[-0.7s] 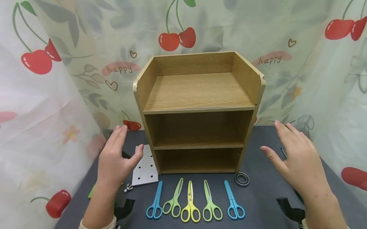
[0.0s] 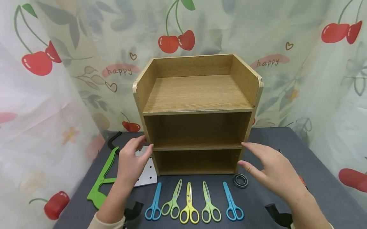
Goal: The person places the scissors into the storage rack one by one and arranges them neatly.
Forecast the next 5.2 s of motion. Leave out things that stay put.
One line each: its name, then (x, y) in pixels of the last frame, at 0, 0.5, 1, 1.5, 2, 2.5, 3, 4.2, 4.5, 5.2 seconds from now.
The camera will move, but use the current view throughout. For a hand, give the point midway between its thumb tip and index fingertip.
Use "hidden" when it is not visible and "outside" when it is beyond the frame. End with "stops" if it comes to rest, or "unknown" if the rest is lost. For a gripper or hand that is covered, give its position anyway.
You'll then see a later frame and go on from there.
blue scissors: (232, 204) (232, 204) (232, 204) (232, 204) (232, 206) (234, 201) (243, 191) (255, 171) (256, 155) (243, 107)
right hand: (239, 152) (228, 173) (232, 192) (233, 202) (238, 206) (243, 200) (251, 195) (263, 177) (263, 163) (249, 115)

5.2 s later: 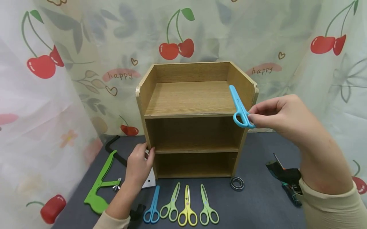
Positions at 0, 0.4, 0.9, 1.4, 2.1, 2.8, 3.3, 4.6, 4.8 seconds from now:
blue scissors: (240, 109) (222, 94) (201, 85) (184, 82) (163, 94) (158, 102) stops
right hand: (246, 118) (227, 101) (206, 91) (190, 89) (168, 98) (165, 106) (162, 105) (171, 123) (174, 129)

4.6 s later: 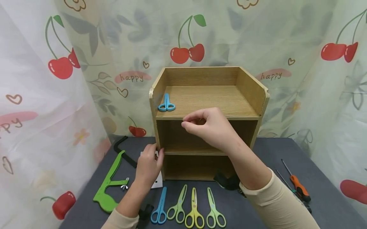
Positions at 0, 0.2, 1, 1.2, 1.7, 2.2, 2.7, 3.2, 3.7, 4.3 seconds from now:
right hand: (183, 124) (186, 131) (197, 158) (199, 166) (204, 180) (206, 190) (208, 188) (210, 190) (216, 196) (218, 205)

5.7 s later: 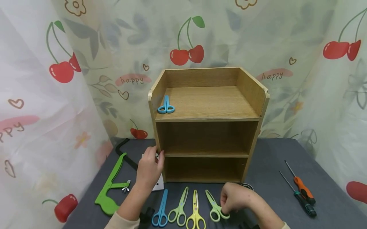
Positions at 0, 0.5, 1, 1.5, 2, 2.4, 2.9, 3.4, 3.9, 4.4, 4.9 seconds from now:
light green scissors: (215, 207) (219, 205) (223, 201) (229, 198) (236, 194) (239, 189) (241, 178) (247, 158) (242, 129) (230, 99) (213, 84)
right hand: (226, 206) (229, 203) (234, 200) (239, 198) (245, 196) (250, 192) (252, 182) (258, 165) (253, 136) (241, 107) (223, 92)

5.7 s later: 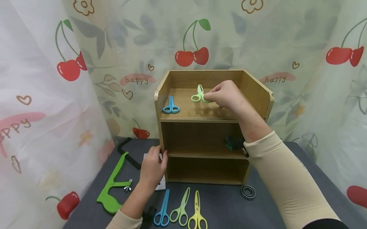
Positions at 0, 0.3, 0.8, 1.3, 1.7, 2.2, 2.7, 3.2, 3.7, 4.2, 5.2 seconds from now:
light green scissors: (201, 95) (195, 101) (190, 106) stops
right hand: (208, 102) (201, 107) (200, 109) (196, 110) (197, 110) (200, 111) (205, 121) (211, 136) (215, 156) (217, 173) (204, 191)

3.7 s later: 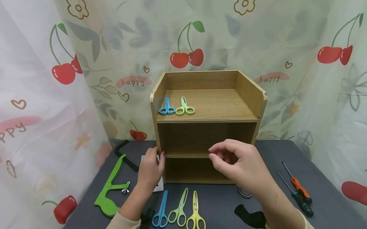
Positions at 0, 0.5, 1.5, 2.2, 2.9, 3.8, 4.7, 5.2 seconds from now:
yellow scissors: (196, 214) (196, 214) (196, 214) (196, 214) (196, 214) (196, 213) (201, 204) (208, 198)
right hand: (210, 156) (213, 172) (201, 190) (197, 202) (199, 208) (205, 215) (213, 205) (220, 201)

